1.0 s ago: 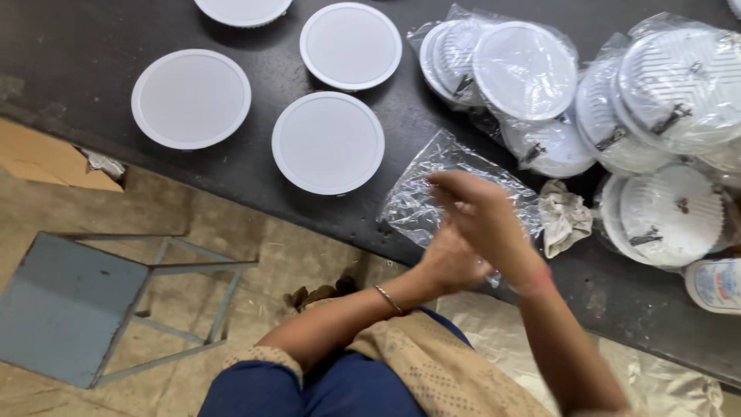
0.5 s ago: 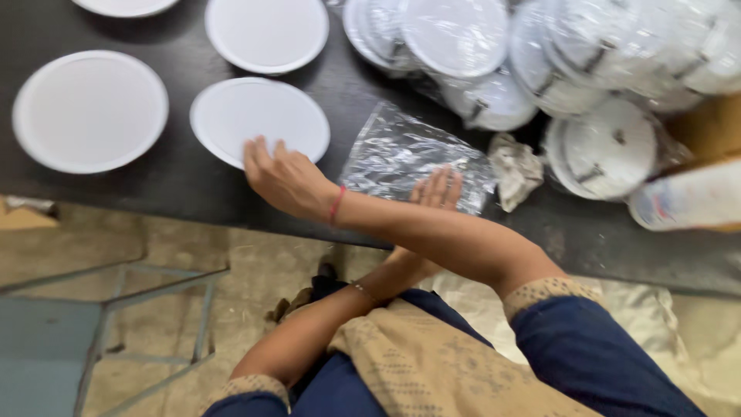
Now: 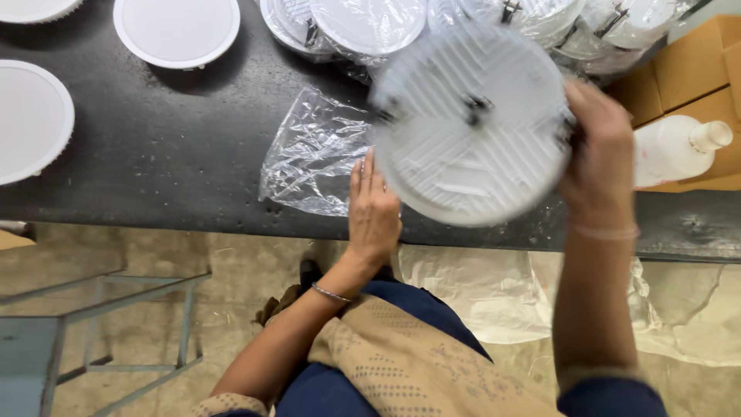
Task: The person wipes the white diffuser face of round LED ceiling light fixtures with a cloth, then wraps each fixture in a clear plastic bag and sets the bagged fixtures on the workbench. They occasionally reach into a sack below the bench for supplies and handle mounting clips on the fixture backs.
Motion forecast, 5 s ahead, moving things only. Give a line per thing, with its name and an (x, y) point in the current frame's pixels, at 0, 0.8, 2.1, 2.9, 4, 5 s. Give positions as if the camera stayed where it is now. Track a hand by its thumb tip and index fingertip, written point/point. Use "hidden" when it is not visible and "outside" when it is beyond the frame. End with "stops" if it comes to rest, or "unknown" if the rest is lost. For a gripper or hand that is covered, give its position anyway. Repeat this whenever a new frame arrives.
round white LED light fixture: (472, 122) (406, 203) (304, 159) (306, 181) (301, 179) outside
clear plastic bag: (322, 156) (322, 166) (320, 128) (326, 168) (312, 177) outside
left hand: (385, 196)/(390, 179) (404, 210)/(397, 179) (281, 148)/(283, 124) (291, 113)/(278, 95) (293, 134)/(299, 126) (205, 134)/(192, 75)
right hand: (562, 105)/(545, 91) (462, 193)/(445, 193) (505, 106)/(526, 78) (323, 134)/(325, 135) (321, 128)/(320, 134) (364, 31)/(373, 26)

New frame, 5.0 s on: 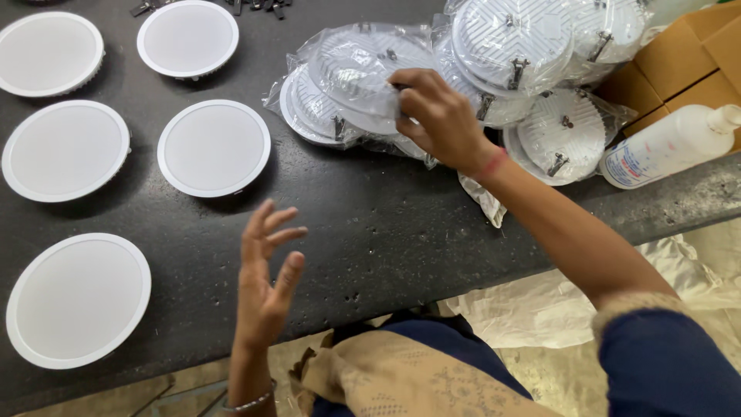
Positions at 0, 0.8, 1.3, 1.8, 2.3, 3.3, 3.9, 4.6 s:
round white LED light fixture: (368, 72) hidden hidden hidden hidden (386, 78) stops
clear plastic bag: (368, 70) hidden hidden hidden hidden (386, 76) stops
white woven sack with orange print: (521, 313) (583, 289) (562, 318) (561, 346) (610, 321) (576, 325) hidden hidden
clear plastic bag: hidden hidden hidden hidden hidden (461, 225) (290, 216) (204, 254)
left hand: (301, 255)/(270, 204) (518, 324)/(518, 296) (548, 310)/(547, 294) (552, 352)/(573, 324) (577, 316)/(591, 276) (410, 196)/(388, 194) (293, 221)/(291, 207) (162, 267)/(145, 224)
right hand: (397, 115)/(408, 111) (595, 276)/(604, 271) (551, 369)/(549, 361) (534, 351)/(541, 358) (591, 337)/(589, 324) (516, 260)/(517, 211) (330, 232)/(323, 211) (230, 188)/(213, 162)

